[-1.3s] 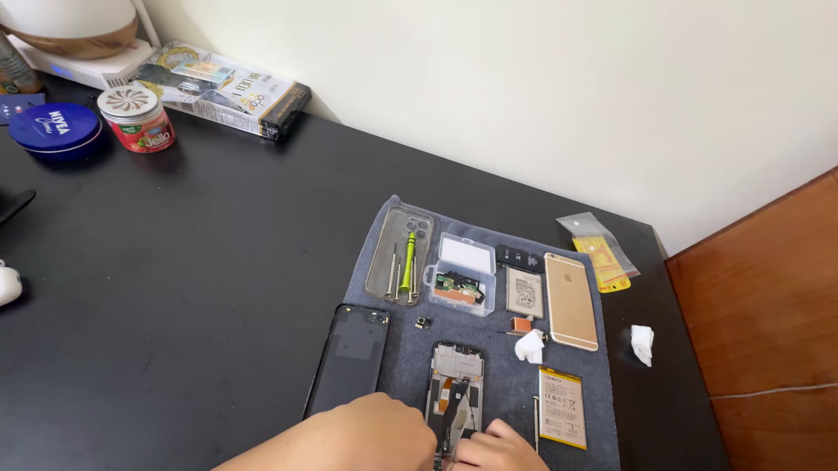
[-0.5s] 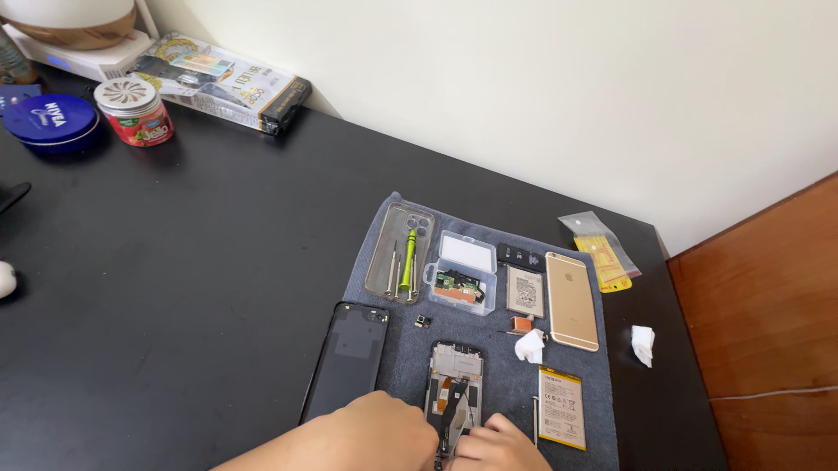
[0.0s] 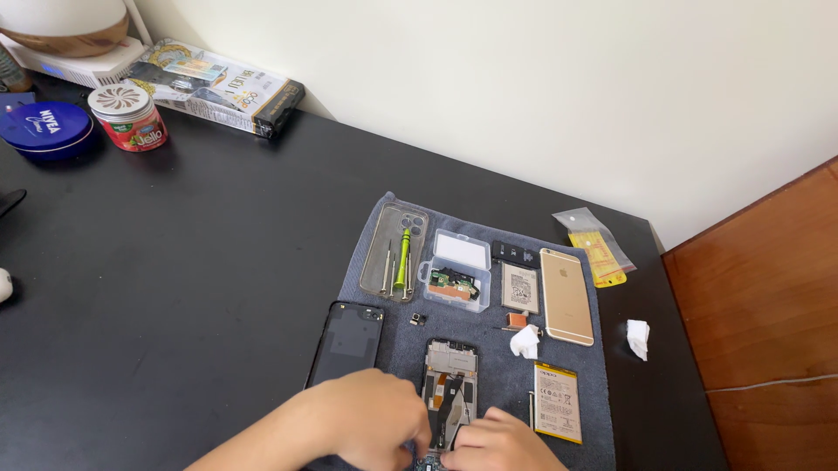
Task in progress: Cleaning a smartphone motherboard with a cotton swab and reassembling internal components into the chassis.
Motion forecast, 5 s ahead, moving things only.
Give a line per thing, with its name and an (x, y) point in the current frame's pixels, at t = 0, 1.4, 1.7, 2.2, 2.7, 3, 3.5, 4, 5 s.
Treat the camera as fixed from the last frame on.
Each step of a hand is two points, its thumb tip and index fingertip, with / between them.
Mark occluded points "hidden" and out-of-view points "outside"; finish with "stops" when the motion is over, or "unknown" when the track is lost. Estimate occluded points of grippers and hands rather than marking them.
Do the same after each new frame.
left hand: (399, 453)/(418, 461) (430, 448)/(419, 437) (432, 448)/(422, 436) (431, 446)/(422, 436) (415, 437)/(416, 442) (419, 444)/(416, 444) (424, 450)/(417, 445) stops
right hand: (447, 466)/(448, 465) (461, 449)/(465, 451) (463, 449)/(468, 447) (464, 461)/(475, 469) (469, 449)/(478, 460) stops

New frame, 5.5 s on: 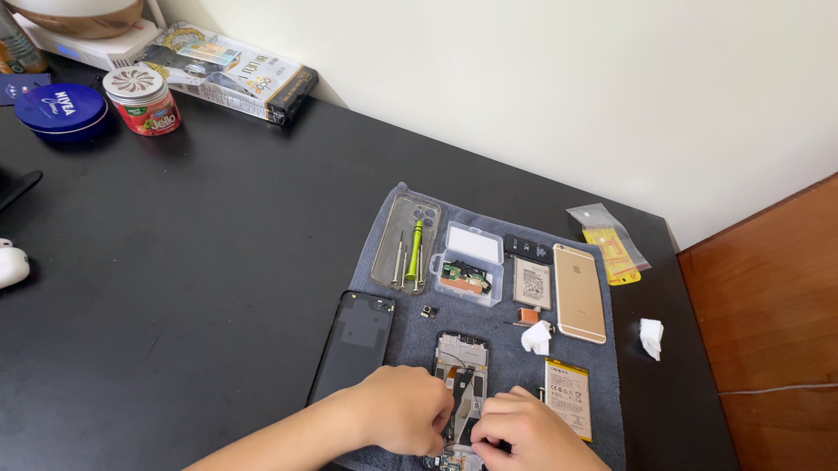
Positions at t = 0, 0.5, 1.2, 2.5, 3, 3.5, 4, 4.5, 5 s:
right hand: (474, 441)/(481, 448) (473, 436)/(480, 446) (473, 438)/(478, 445) (451, 448)/(461, 456) (452, 454)/(466, 455) stops

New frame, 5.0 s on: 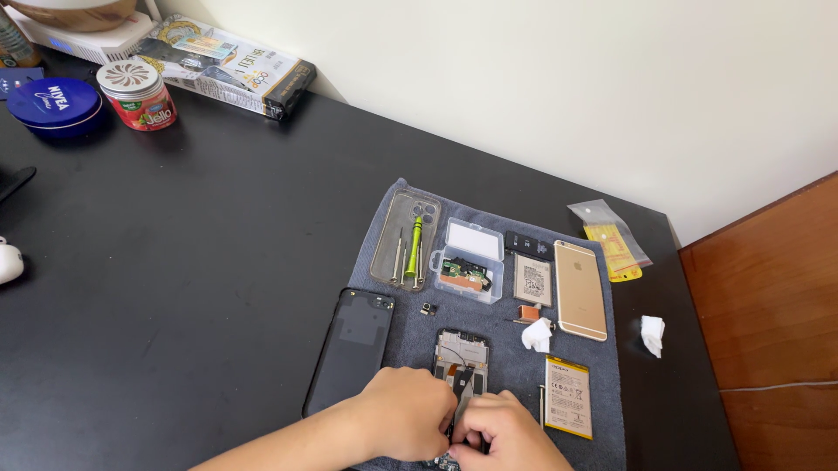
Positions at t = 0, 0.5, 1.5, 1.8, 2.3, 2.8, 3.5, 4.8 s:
left hand: (439, 439)/(436, 437) (438, 439)/(439, 439) (429, 425)/(435, 433) (429, 427)/(437, 434) (430, 425)/(436, 431) (430, 424)/(437, 432) (433, 428)/(437, 431) (432, 449)/(434, 431)

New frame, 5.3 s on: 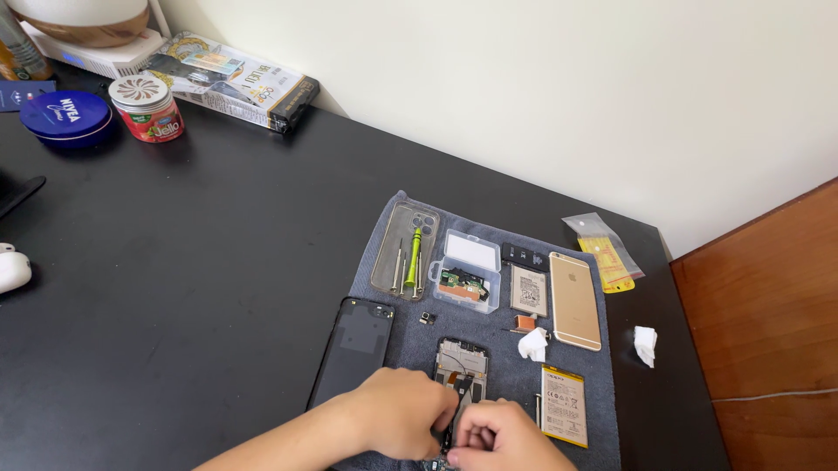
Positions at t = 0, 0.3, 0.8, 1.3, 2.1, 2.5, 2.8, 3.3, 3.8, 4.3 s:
left hand: (433, 447)/(432, 432) (426, 380)/(423, 374) (433, 396)/(412, 395) (427, 413)/(426, 413) (429, 463)/(440, 462) (429, 463)/(434, 460) (435, 454)/(450, 452) (434, 447)/(450, 449) (432, 441)/(450, 447) (432, 440)/(454, 447)
right hand: (445, 458)/(468, 455) (475, 413)/(493, 427) (488, 402)/(500, 414) (475, 457)/(471, 470) (478, 463)/(472, 464) (475, 461)/(459, 463) (467, 470)/(456, 469) (474, 451)/(479, 463) (478, 466)/(474, 467) outside

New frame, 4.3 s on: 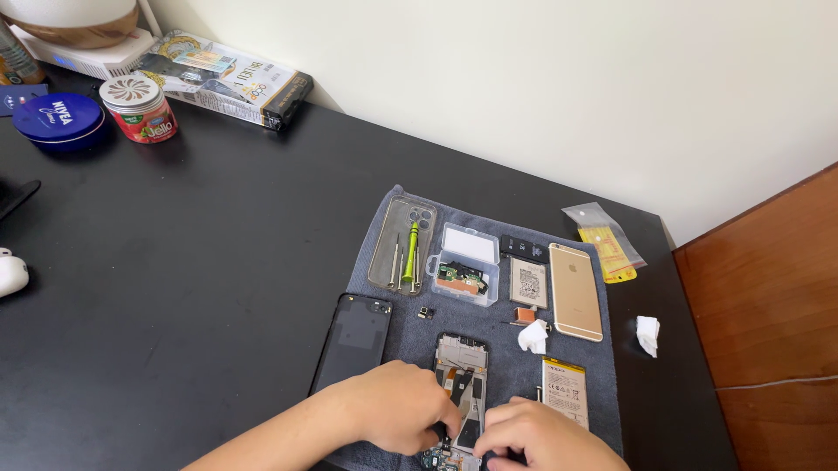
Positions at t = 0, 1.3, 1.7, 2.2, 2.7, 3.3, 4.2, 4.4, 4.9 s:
left hand: (432, 433)/(454, 440) (444, 359)/(436, 357) (447, 357)/(439, 360) (441, 367)/(435, 371) (437, 371)/(430, 377) (430, 371)/(421, 378) (434, 372)/(429, 359) (433, 383)/(430, 364) (431, 383)/(437, 358)
right hand: (480, 465)/(477, 468) (478, 404)/(472, 381) (478, 400)/(464, 371) (478, 402)/(467, 384) (478, 399)/(469, 378) (477, 416)/(470, 416) (521, 373)/(511, 364) (525, 371)/(517, 362) (516, 374)/(508, 368)

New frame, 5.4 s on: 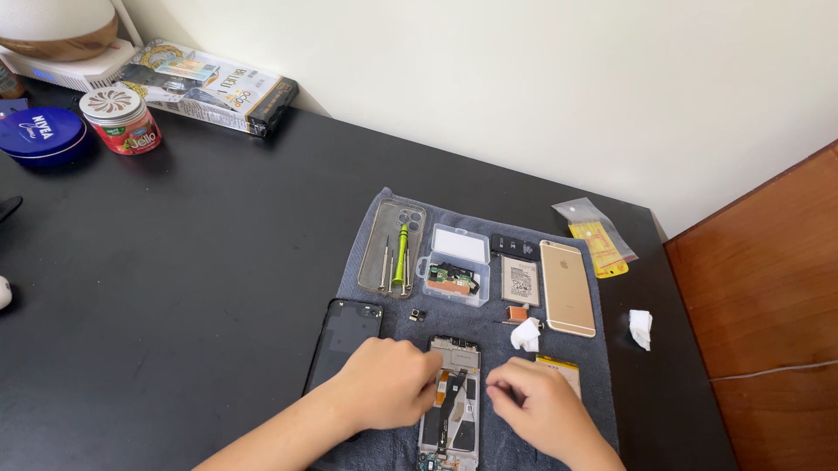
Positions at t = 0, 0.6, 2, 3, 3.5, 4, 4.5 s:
black plastic speaker module: (456, 271) (456, 271) (457, 273) (461, 262) (466, 297) (473, 347) (450, 325)
left hand: (428, 383)/(411, 379) (423, 458)/(413, 439) (433, 408)/(423, 399) (434, 398)/(424, 394) (439, 338)/(432, 329) (466, 372)/(467, 337) (450, 336)/(456, 313)
right hand: (492, 391)/(490, 395) (488, 395)/(490, 398) (483, 288)/(479, 279) (484, 276)/(487, 281) (510, 334)/(513, 342) (489, 351)/(491, 347) (474, 335)/(474, 318)

